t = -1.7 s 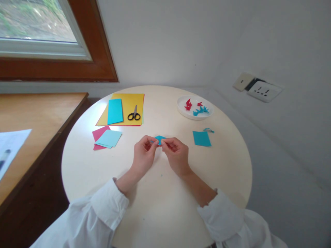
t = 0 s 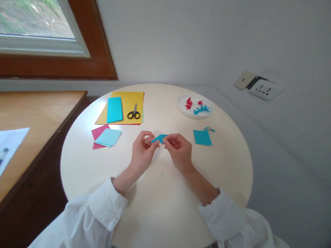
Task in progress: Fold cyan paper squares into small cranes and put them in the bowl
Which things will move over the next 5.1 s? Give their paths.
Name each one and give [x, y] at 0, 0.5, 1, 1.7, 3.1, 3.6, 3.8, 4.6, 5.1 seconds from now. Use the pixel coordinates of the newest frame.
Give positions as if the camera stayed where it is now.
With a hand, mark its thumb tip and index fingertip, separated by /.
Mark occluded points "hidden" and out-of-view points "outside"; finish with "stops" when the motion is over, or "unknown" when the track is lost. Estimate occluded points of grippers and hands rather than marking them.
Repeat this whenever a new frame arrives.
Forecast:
partly folded cyan paper crane: [160, 138] [160, 139] [161, 139] [161, 140] [156, 139] [157, 139] [159, 142] [159, 149] [158, 145]
left hand: [161, 141]/[153, 138] [162, 142]/[152, 137] [161, 142]/[152, 136] [162, 141]/[155, 129] [159, 139]/[156, 143] [160, 138]/[156, 135] [162, 141]/[159, 139] [166, 144]/[164, 145] [166, 148]/[163, 147]

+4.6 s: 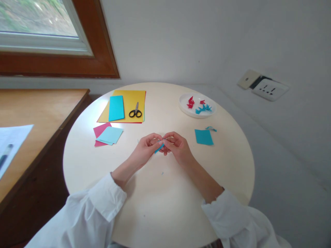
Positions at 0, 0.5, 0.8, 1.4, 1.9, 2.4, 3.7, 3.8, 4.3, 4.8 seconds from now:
left hand: [167, 142]/[165, 143] [167, 146]/[164, 145] [165, 143]/[164, 145] [164, 142]/[163, 144] [162, 144]/[162, 143] [162, 144]/[161, 142] [166, 144]/[161, 140] [167, 145]/[161, 140] [167, 142]/[159, 140] [167, 143]/[158, 139]
right hand: [163, 141]/[164, 140] [162, 141]/[165, 142] [163, 141]/[165, 141] [163, 142]/[164, 140] [160, 146]/[161, 145] [161, 145]/[161, 147] [163, 141]/[165, 143] [162, 141]/[165, 143] [162, 141]/[164, 144] [162, 141]/[166, 146]

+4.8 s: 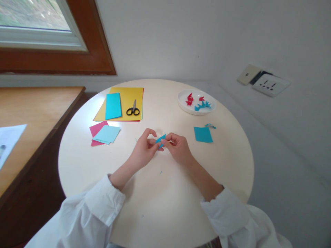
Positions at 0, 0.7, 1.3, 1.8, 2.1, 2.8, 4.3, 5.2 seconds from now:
left hand: [166, 142]/[156, 138] [166, 146]/[158, 140] [167, 144]/[161, 143] [163, 141]/[159, 145] [163, 140]/[160, 143] [163, 142]/[164, 146] [161, 137]/[161, 135] [164, 141]/[163, 137]

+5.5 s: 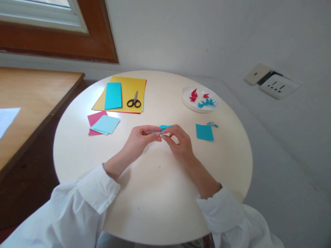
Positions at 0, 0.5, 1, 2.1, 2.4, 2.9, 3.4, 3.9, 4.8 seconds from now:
partly folded cyan paper crane: [163, 129] [163, 129] [162, 128] [160, 129] [158, 129] [159, 130] [159, 132] [160, 130] [160, 137]
left hand: [163, 135]/[163, 131] [164, 135]/[164, 130] [164, 133]/[162, 132] [161, 132]/[157, 135] [160, 131]/[152, 133] [159, 133]/[149, 128] [160, 135]/[151, 127] [161, 129]/[159, 130] [164, 134]/[159, 143]
right hand: [164, 134]/[162, 136] [165, 133]/[163, 134] [164, 133]/[164, 133] [161, 133]/[161, 134] [161, 133]/[161, 134] [160, 133]/[170, 132] [161, 131]/[164, 126] [159, 133]/[167, 129] [161, 139]/[160, 136]

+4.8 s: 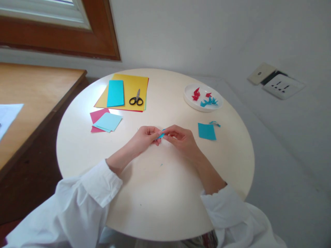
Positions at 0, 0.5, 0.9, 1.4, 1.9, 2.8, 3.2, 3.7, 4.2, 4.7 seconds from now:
partly folded cyan paper crane: [161, 135] [160, 137] [163, 130] [163, 128] [161, 127] [160, 129] [161, 129] [161, 132] [161, 129] [163, 130]
left hand: [166, 132]/[161, 141] [167, 132]/[160, 131] [166, 129]/[161, 129] [166, 132]/[163, 130] [164, 131]/[161, 131] [162, 130]/[159, 133] [163, 130]/[155, 127] [161, 132]/[158, 140] [158, 127]/[156, 138] [162, 129]/[161, 139]
right hand: [163, 137]/[162, 134] [163, 135]/[163, 134] [166, 130]/[167, 132] [164, 131]/[166, 131] [164, 130]/[165, 131] [162, 131]/[164, 133] [163, 131]/[166, 134] [160, 135]/[164, 138] [162, 129]/[166, 132] [161, 129]/[164, 138]

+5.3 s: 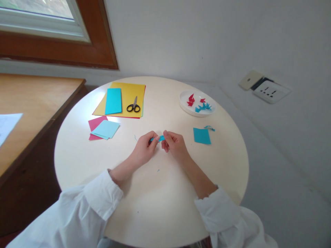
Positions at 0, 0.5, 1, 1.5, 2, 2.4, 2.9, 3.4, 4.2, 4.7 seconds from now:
left hand: [160, 137]/[158, 146] [163, 139]/[162, 151] [165, 142]/[161, 152] [162, 137]/[157, 152] [165, 141]/[159, 152] [163, 135]/[162, 150] [164, 137]/[165, 147] [162, 134]/[163, 140] [162, 135]/[161, 139] [162, 135]/[157, 135]
right hand: [163, 131]/[164, 146] [160, 135]/[165, 148] [162, 132]/[162, 147] [161, 133]/[167, 147] [160, 134]/[166, 148] [161, 135]/[166, 149] [168, 130]/[166, 143] [161, 136]/[161, 136] stops

